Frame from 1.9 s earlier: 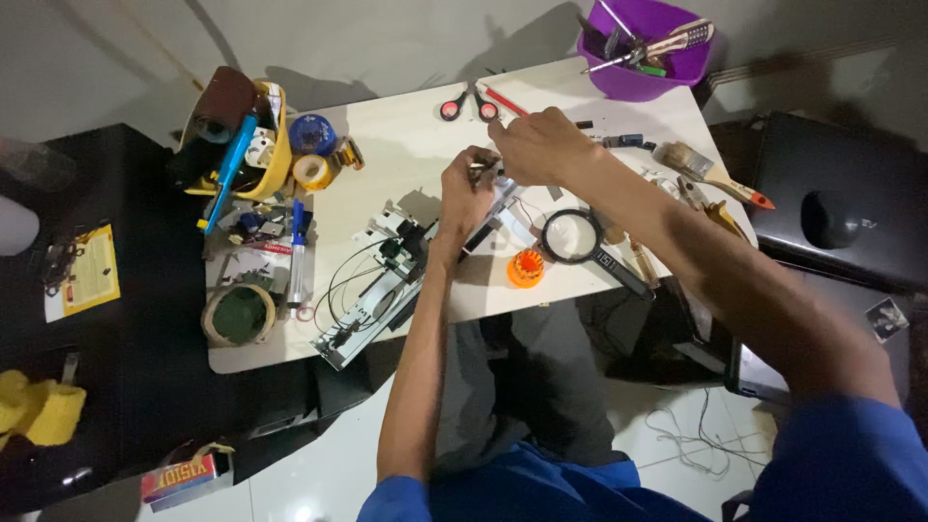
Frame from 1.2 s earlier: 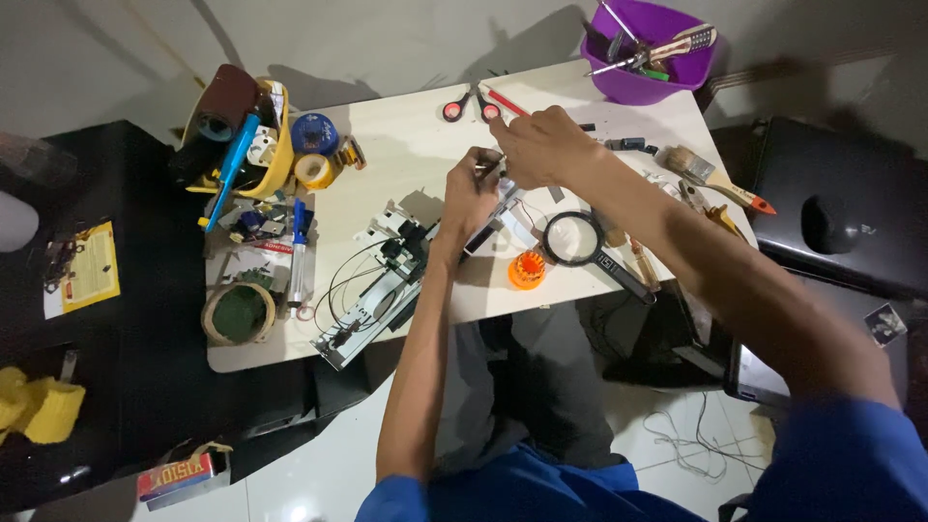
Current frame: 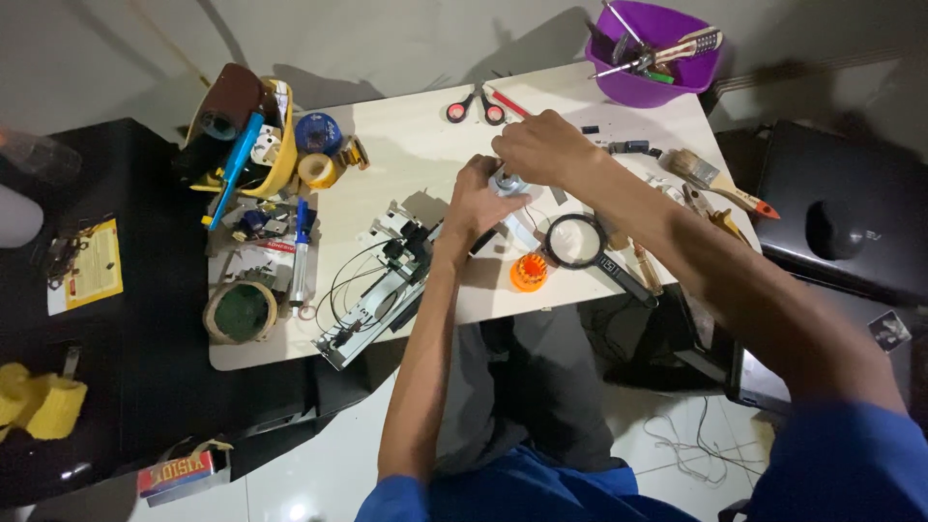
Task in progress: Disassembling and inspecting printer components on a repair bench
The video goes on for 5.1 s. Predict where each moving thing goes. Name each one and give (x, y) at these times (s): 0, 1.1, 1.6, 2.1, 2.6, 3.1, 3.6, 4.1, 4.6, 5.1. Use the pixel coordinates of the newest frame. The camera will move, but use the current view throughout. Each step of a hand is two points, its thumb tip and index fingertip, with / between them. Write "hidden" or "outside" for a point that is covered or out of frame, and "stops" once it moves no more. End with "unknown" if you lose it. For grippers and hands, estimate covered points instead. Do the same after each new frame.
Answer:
left hand: (530, 199)/(504, 171) (532, 195)/(501, 167) (531, 192)/(504, 168) (528, 194)/(503, 174) (535, 193)/(516, 175) (528, 194)/(501, 185) (530, 190)/(504, 193) (510, 179)/(499, 161) (494, 169)/(501, 162) (484, 171)/(499, 170)
right hand: (509, 165)/(514, 158) (514, 168)/(509, 159) (513, 169)/(509, 159) (508, 167)/(505, 158) (503, 172)/(506, 169) (499, 173)/(507, 169) (503, 175)/(506, 168) (543, 152)/(545, 140) (580, 232)/(582, 217) (578, 243)/(580, 228)

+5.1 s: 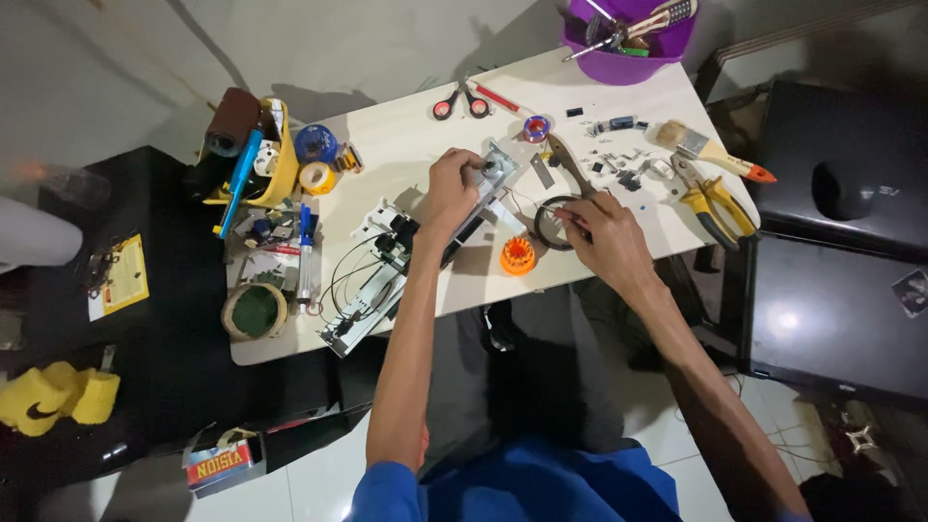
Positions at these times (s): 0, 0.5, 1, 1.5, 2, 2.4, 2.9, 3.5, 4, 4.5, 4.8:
left hand: (471, 163)/(485, 161) (478, 192)/(485, 166) (463, 292)/(458, 273) (483, 375)/(487, 384) (508, 445)/(536, 456) (458, 406)/(473, 426) (425, 345)/(441, 339) (331, 289)/(330, 277) (374, 284)/(366, 273) (358, 267)/(346, 251) (353, 275)/(343, 258)
right hand: (565, 224)/(565, 209) (565, 225)/(562, 206) (569, 238)/(563, 206) (584, 265)/(573, 255) (511, 348)/(510, 335) (520, 349)/(512, 335) (514, 347)/(512, 341) stops

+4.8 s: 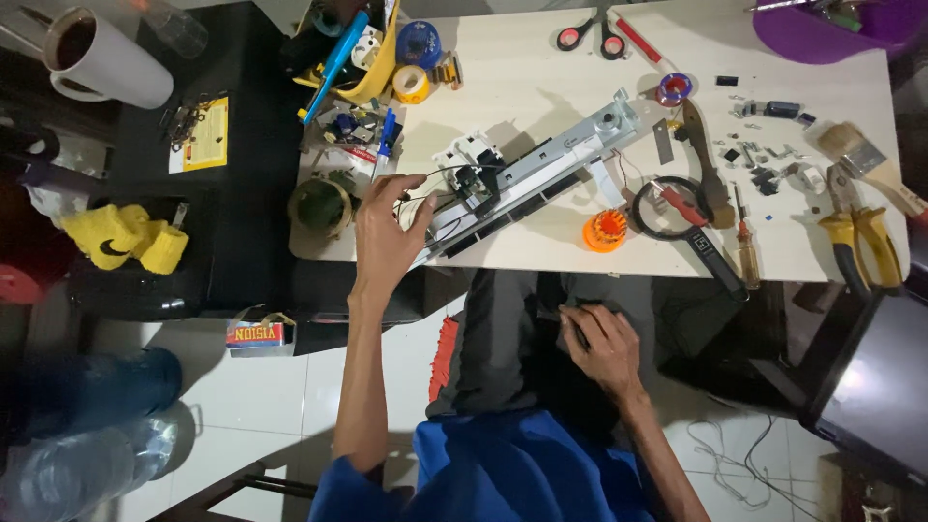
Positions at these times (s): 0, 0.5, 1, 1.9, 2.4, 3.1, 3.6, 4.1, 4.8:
black and white printer carriage: (471, 171) (471, 171) (479, 165) (474, 155) (475, 157) (461, 148) (462, 154) (476, 158) (479, 165)
left hand: (431, 197)/(425, 177) (457, 186)/(439, 150) (491, 188)/(458, 124) (490, 190)/(465, 119) (492, 189)/(464, 125) (460, 173)/(445, 130) (463, 182)/(450, 135) (490, 191)/(464, 130) (439, 166)/(426, 123)

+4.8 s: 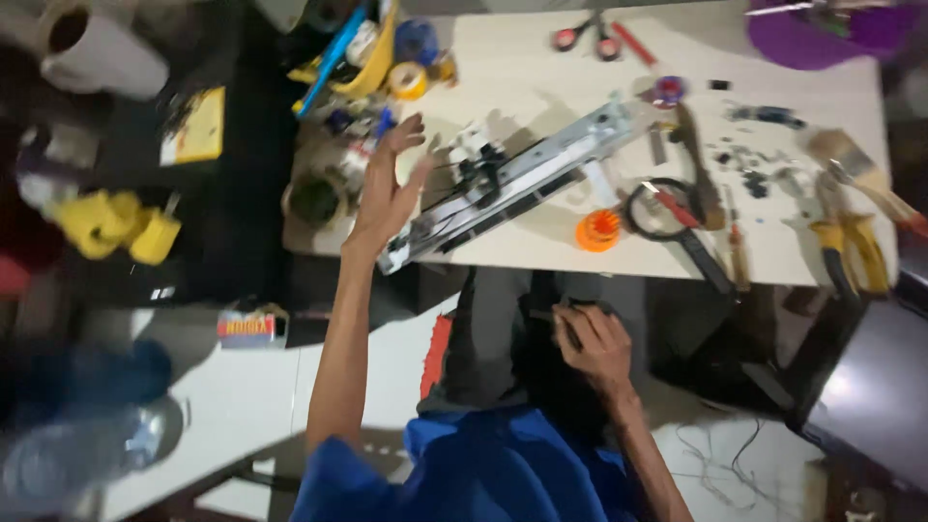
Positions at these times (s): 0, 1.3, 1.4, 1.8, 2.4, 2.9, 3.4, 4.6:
left hand: (434, 160)/(422, 118) (256, 218)/(336, 148) (272, 220)/(352, 146) (375, 238)/(461, 187) (529, 210)/(551, 253) (527, 211)/(548, 252) (540, 211)/(553, 251) (536, 207)/(553, 245)
right hand: (556, 316)/(558, 317) (553, 315)/(555, 312) (553, 313)/(556, 313) (554, 316)/(559, 316) (566, 311)/(574, 320) (557, 308)/(570, 321) (595, 292)/(600, 288) (682, 174)/(704, 172)

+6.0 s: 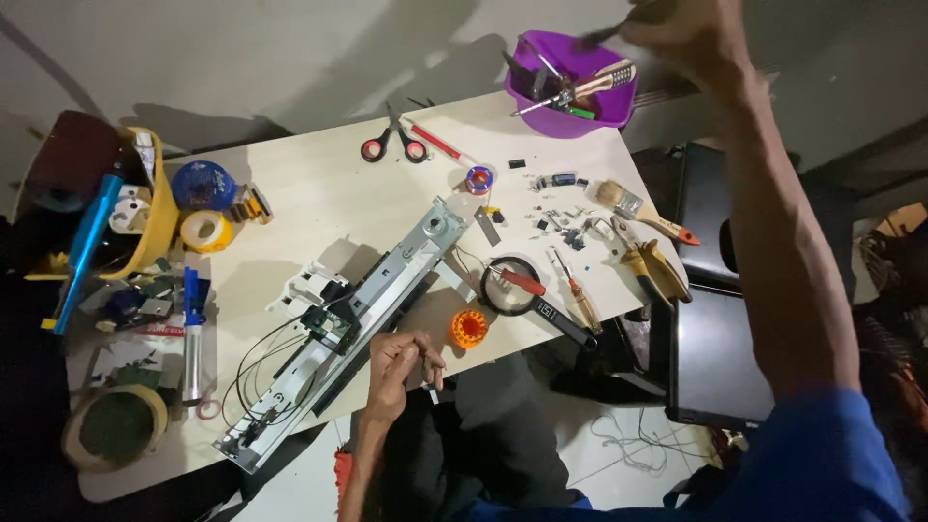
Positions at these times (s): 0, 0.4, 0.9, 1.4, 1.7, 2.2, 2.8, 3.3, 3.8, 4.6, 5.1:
wooden-handled knife: (626, 26) (546, 39) (533, 53) stops
blue and red solder spool: (478, 180) (478, 180) (478, 180) (483, 177) (514, 157) (529, 199) (525, 294) (518, 302) (552, 343) (514, 304) (516, 338)
left hand: (418, 345)/(443, 368) (417, 345)/(441, 367) (422, 341)/(445, 364) (421, 341)/(442, 361) (422, 339)/(444, 363) (410, 321)/(427, 347) (531, 304)/(527, 283) (510, 303)/(512, 290) (552, 336)/(568, 320) (499, 306)/(506, 287) (501, 336)/(523, 330)
right hand: (621, 38)/(634, 34) (535, 43)/(545, 57) (485, 146)/(482, 142) (472, 188)/(483, 170) (496, 159)/(508, 140) (541, 200)/(529, 170) (509, 327)/(534, 265) (543, 284)/(532, 283) (551, 284)/(551, 281) (533, 332)/(529, 338) (514, 364)/(507, 319)

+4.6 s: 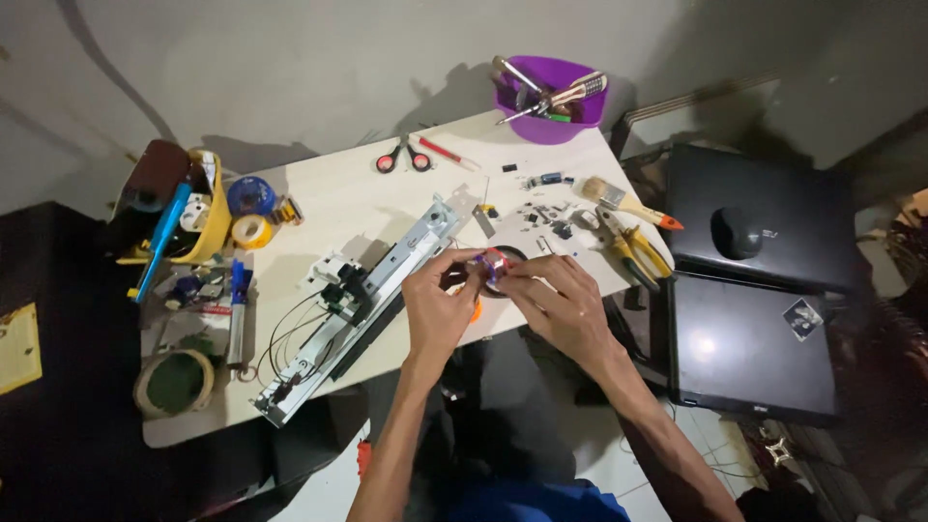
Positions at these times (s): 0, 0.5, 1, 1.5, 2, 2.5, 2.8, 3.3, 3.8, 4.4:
blue and red solder spool: (493, 267) (496, 297) (534, 135) hidden hidden hidden hidden hidden hidden hidden
soldering iron: (557, 100) (557, 100) (557, 100) (557, 100) (562, 93) (545, 64) (540, 72) (533, 74) stops
left hand: (481, 270)/(484, 252) (483, 294)/(498, 285) (442, 295)/(435, 268) (436, 310)/(434, 285) (440, 309)/(435, 286) (438, 308)/(439, 288) stops
right hand: (504, 284)/(500, 287) (495, 318)/(488, 280) (541, 126)/(520, 144) (552, 70)/(555, 76) (568, 88)/(566, 86) (549, 75)/(551, 73) (554, 81)/(550, 72) (542, 113)/(545, 107) (544, 98)/(552, 114) (468, 135)/(472, 136)

